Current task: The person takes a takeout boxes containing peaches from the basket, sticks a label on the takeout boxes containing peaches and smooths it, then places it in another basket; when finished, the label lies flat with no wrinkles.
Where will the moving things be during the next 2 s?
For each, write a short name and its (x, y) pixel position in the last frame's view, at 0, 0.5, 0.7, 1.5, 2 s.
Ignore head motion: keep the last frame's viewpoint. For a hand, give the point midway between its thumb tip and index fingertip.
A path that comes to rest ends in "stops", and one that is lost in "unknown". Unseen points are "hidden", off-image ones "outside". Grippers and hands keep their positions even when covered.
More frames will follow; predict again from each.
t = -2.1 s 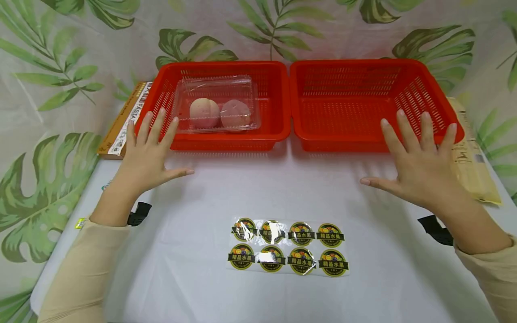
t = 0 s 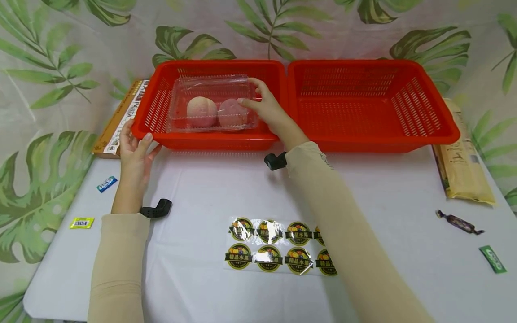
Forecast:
clear plastic box of peaches: (213, 103) (213, 103) (212, 105) (221, 81) (275, 84)
right hand: (247, 90) (244, 98) (243, 101) (260, 84) (343, 105)

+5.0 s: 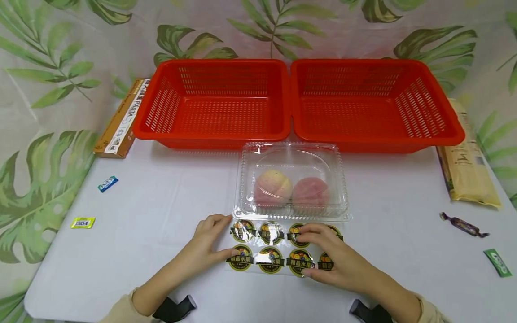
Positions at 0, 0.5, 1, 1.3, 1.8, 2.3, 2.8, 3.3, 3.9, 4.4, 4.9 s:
sheet of round fruit labels: (286, 248) (286, 248) (287, 248) (292, 254) (310, 263) (320, 262) (320, 264) (321, 264) (322, 263) (320, 261) (319, 256)
round black and gold fruit label: (243, 231) (243, 231) (244, 230) (250, 238) (265, 251) (275, 250) (277, 248) (279, 247) (278, 245) (276, 244) (276, 241)
left hand: (239, 231) (244, 232) (245, 234) (252, 237) (272, 250) (282, 248) (283, 248) (282, 245) (281, 241) (278, 239) (278, 238)
right hand: (302, 253) (298, 252) (296, 249) (294, 246) (285, 246) (288, 239) stops

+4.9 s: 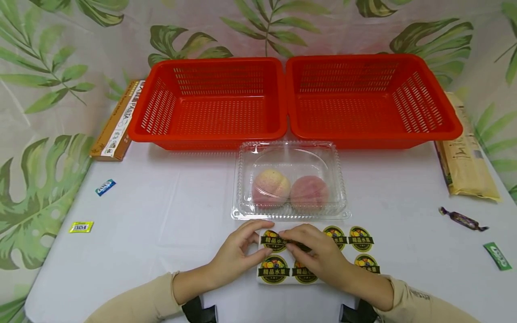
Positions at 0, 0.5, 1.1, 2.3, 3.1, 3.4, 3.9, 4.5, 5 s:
sheet of round fruit labels: (317, 255) (316, 255) (304, 254) stops
round black and gold fruit label: (274, 240) (274, 240) (275, 238) (287, 166) (289, 171) stops
left hand: (276, 238) (275, 238) (259, 238) (285, 163) (285, 167) stops
right hand: (287, 240) (286, 242) (288, 236) (299, 165) (296, 166) (296, 167) (296, 167) (292, 173) (300, 170)

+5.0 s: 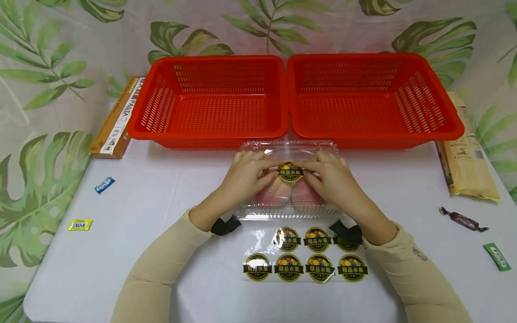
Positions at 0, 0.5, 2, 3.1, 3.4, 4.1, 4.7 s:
clear plastic box of peaches: (289, 179) (289, 179) (289, 179) (290, 185) (308, 175) (370, 72) (359, 101)
round black and gold fruit label: (289, 172) (289, 171) (291, 172) (290, 180) (305, 167) (370, 59) (365, 95)
left hand: (283, 168) (284, 168) (245, 173) (247, 186) (252, 174) (317, 67) (335, 91)
right hand: (301, 169) (298, 169) (412, 130) (446, 131) stops

